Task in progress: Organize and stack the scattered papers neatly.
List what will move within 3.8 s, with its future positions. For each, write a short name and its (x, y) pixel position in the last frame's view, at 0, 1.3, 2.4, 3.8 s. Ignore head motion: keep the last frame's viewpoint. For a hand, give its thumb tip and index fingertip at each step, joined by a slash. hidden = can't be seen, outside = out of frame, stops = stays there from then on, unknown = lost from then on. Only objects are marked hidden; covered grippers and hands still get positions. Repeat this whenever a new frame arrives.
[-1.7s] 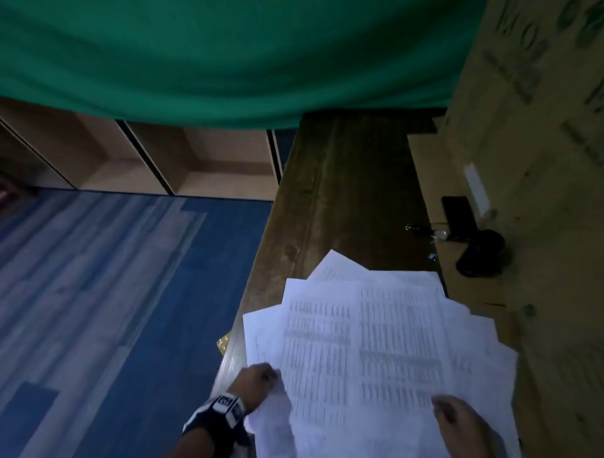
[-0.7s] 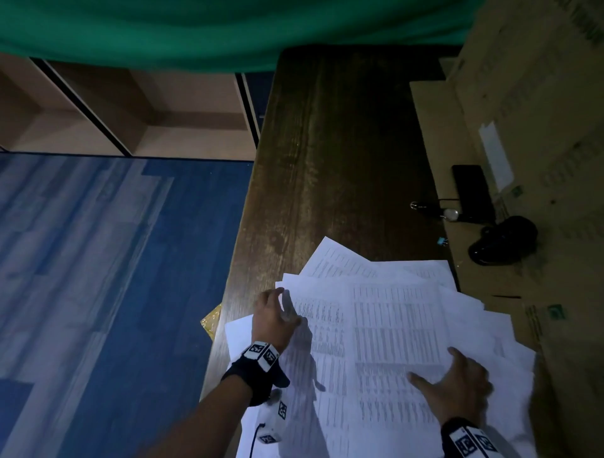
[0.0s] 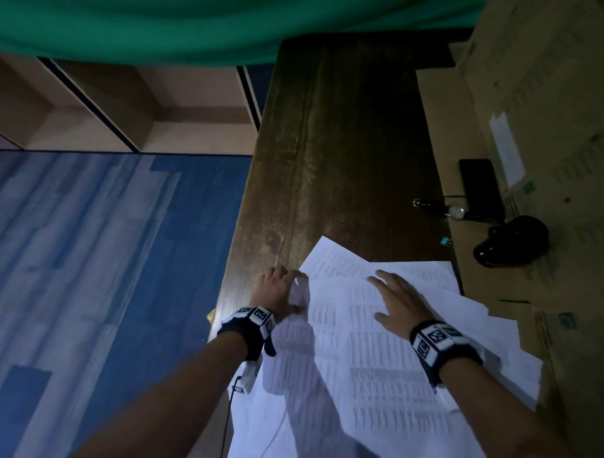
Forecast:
stack of white printed papers: (363, 364) (349, 382) (349, 390) (319, 400)
left hand: (302, 308)/(301, 274) (314, 360)/(308, 345) (311, 373)/(294, 358) (265, 390)/(263, 383)
right hand: (374, 310)/(370, 273) (327, 313)/(339, 286) (398, 347)/(393, 319) (348, 377)/(376, 335)

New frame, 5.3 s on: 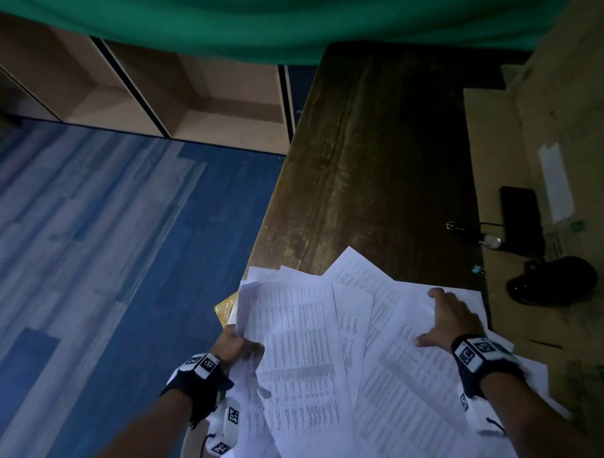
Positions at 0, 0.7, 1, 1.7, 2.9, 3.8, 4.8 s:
stack of white printed papers: (302, 364) (311, 369) (333, 391) (285, 372) (269, 360) (302, 374) (314, 373)
left hand: (255, 356)/(254, 352) (242, 323)/(240, 328) (285, 346)/(278, 351) (240, 344)/(233, 347) (222, 336)/(220, 334) (242, 344)/(239, 344) (268, 333)/(275, 339)
right hand: (413, 344)/(430, 293) (432, 344)/(424, 348) (347, 326)/(345, 295) (418, 337)/(429, 313) (429, 352)/(430, 328) (409, 378)/(416, 352) (368, 350)/(378, 323)

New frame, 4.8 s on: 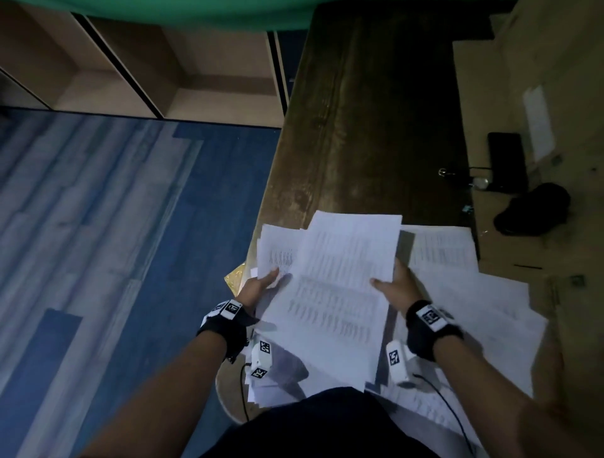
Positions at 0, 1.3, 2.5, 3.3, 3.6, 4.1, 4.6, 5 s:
stack of white printed papers: (326, 302) (336, 313) (347, 311) (300, 304) (307, 305) (334, 309) (334, 303) (330, 308)
left hand: (283, 271)/(289, 278) (293, 284)/(289, 287) (326, 273)/(321, 282) (262, 292)/(260, 298) (264, 291)/(263, 294) (291, 283)/(288, 282) (286, 280)/(279, 285) (301, 266)/(311, 271)
right hand: (371, 280)/(379, 259) (457, 290)/(460, 269) (368, 233)/(369, 234) (423, 263)/(431, 228) (407, 267)/(413, 253) (482, 215)/(480, 208) (445, 191)/(444, 183) (359, 255)/(360, 237)

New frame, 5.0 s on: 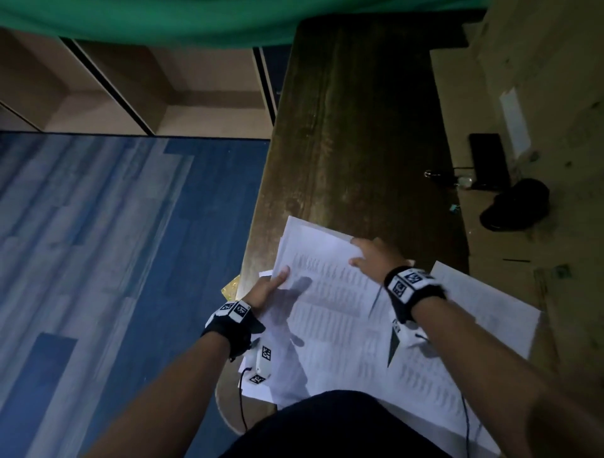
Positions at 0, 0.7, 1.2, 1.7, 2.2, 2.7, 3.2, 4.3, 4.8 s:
stack of white printed papers: (326, 312) (287, 323) (270, 335) (265, 333) (254, 328) (247, 288) (324, 325) (345, 332) (340, 328)
left hand: (295, 272)/(306, 277) (248, 307)/(243, 313) (216, 328)/(210, 330) (216, 331)/(211, 330) (211, 321)/(206, 320) (204, 290)/(201, 289) (263, 286)/(287, 297) (312, 324)/(306, 315) (298, 329)/(298, 313)
right hand: (351, 258)/(351, 241) (446, 327)/(468, 276) (396, 265)/(396, 265) (332, 275)/(336, 261) (338, 296)/(336, 245) (394, 262)/(387, 260) (344, 257)/(340, 241) (359, 311)/(358, 288) (379, 303)/(385, 299)

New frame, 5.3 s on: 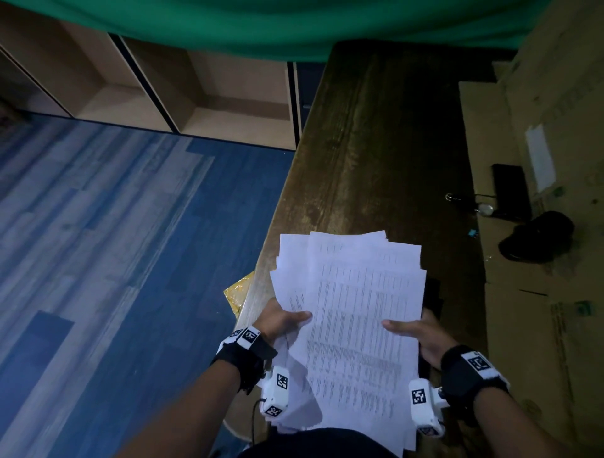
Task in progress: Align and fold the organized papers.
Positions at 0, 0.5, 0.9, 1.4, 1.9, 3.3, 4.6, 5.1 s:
stack of white printed papers: (349, 330) (355, 250) (362, 245) (362, 233) (365, 253) (367, 240) (349, 260) (345, 256)
left hand: (311, 318)/(311, 302) (321, 260)/(312, 240) (318, 244)/(316, 236) (316, 221)/(321, 213) (320, 219)/(321, 224) (311, 216)/(312, 207) (291, 262)/(288, 256) (283, 236)/(275, 268)
right hand: (378, 324)/(382, 302) (383, 257)/(401, 233) (391, 253)/(420, 217) (382, 234)/(411, 223) (385, 260)/(396, 232) (398, 218)/(411, 215) (400, 274)/(421, 257) (412, 244)/(406, 245)

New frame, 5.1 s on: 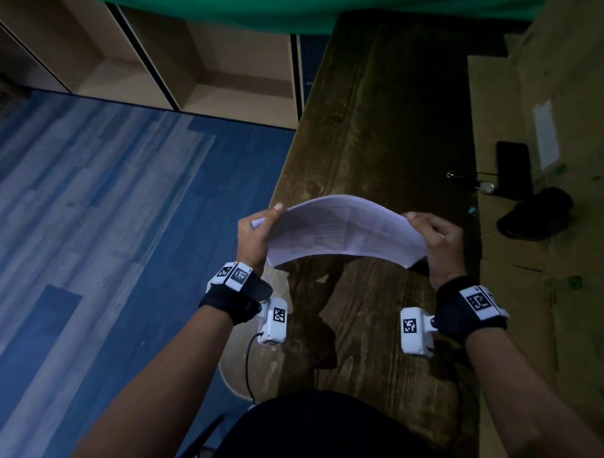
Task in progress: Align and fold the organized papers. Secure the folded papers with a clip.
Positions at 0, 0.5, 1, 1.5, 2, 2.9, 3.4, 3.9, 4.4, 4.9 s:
stack of white printed papers: (342, 227) (349, 222) (351, 232) (361, 220) (358, 234) (357, 243) (348, 228) (357, 226) (364, 238) (331, 264)
left hand: (282, 206)/(274, 237) (283, 222)/(289, 217) (288, 227)/(289, 225) (290, 186)/(284, 184) (325, 226)/(323, 219) (325, 195)/(302, 236) (316, 212)/(322, 203) (326, 216)/(328, 213) (349, 200)/(325, 208) (325, 233)/(310, 223)
right hand: (409, 215)/(403, 216) (408, 223)/(415, 211) (408, 212)/(427, 173) (385, 206)/(391, 202) (373, 243)/(389, 225) (397, 196)/(388, 211) (372, 221)/(407, 215) (378, 224)/(404, 218) (464, 192)/(464, 194) (464, 216)/(461, 217)

